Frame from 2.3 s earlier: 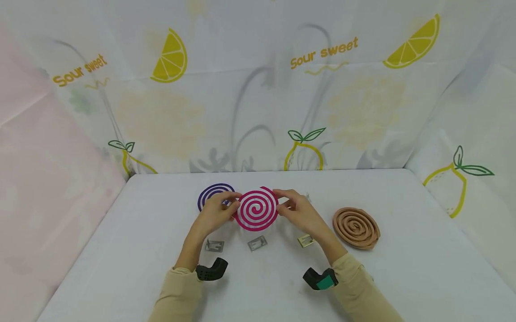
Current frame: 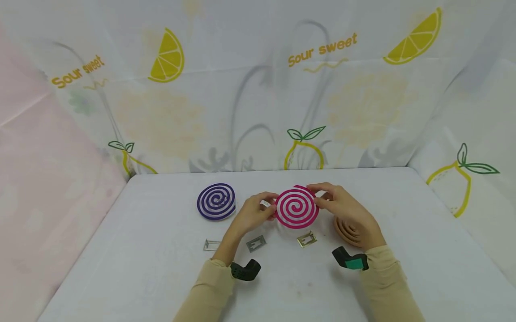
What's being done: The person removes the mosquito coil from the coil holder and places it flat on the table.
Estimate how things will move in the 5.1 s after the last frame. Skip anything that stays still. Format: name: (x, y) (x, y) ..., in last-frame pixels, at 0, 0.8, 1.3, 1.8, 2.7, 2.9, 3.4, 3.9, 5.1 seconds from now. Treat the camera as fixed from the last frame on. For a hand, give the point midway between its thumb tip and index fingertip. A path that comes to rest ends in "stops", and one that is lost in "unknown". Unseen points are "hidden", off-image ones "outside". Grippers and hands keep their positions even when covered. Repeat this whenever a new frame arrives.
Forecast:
pink mosquito coil: (296, 207) (317, 207) (328, 209) (336, 211) (350, 218) (352, 219) (356, 224) stops
left hand: (274, 203) (294, 206) (304, 208) (311, 211) (325, 217) (326, 217) (330, 221) (330, 222) (303, 201)
right hand: (306, 195) (325, 195) (336, 195) (343, 197) (357, 205) (358, 206) (362, 210) (362, 212) (320, 191)

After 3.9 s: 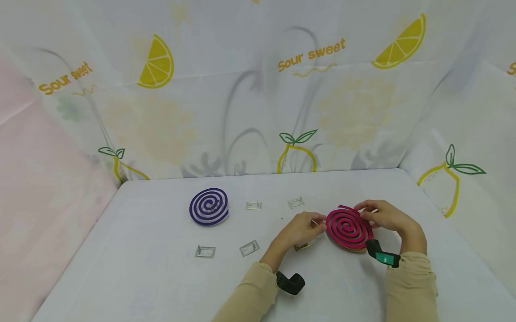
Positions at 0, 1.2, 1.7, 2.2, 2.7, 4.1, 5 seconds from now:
left hand: (323, 225) (296, 204) (283, 199) (263, 195) (244, 194) (191, 193) (187, 200)
right hand: (354, 214) (312, 194) (294, 193) (270, 192) (250, 199) (223, 202) (221, 204)

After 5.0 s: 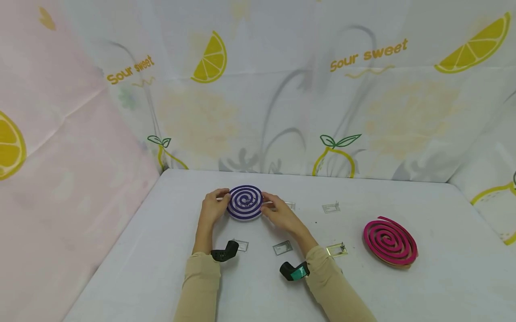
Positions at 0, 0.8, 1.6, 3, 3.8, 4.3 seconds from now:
purple mosquito coil: (245, 202) (246, 198) (261, 202) (285, 207) (299, 211) (306, 211)
left hand: (224, 193) (224, 188) (238, 193) (263, 198) (277, 201) (283, 202)
right hand: (257, 200) (259, 196) (273, 194) (297, 198) (311, 201) (318, 201)

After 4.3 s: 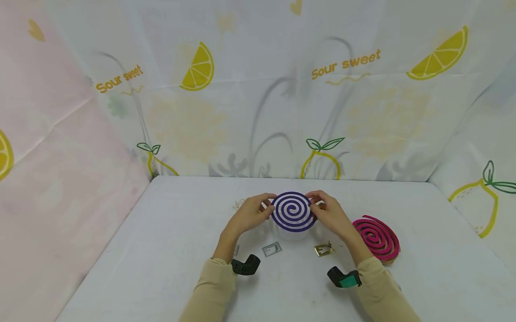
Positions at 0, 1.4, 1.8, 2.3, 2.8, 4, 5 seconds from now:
purple mosquito coil: (293, 211) (325, 218) (340, 220) (353, 224) (364, 230) (375, 234) (375, 237)
left hand: (271, 204) (301, 212) (316, 212) (329, 216) (339, 220) (358, 232) (358, 234)
right hand: (305, 202) (337, 207) (351, 207) (365, 211) (375, 218) (387, 224) (388, 227)

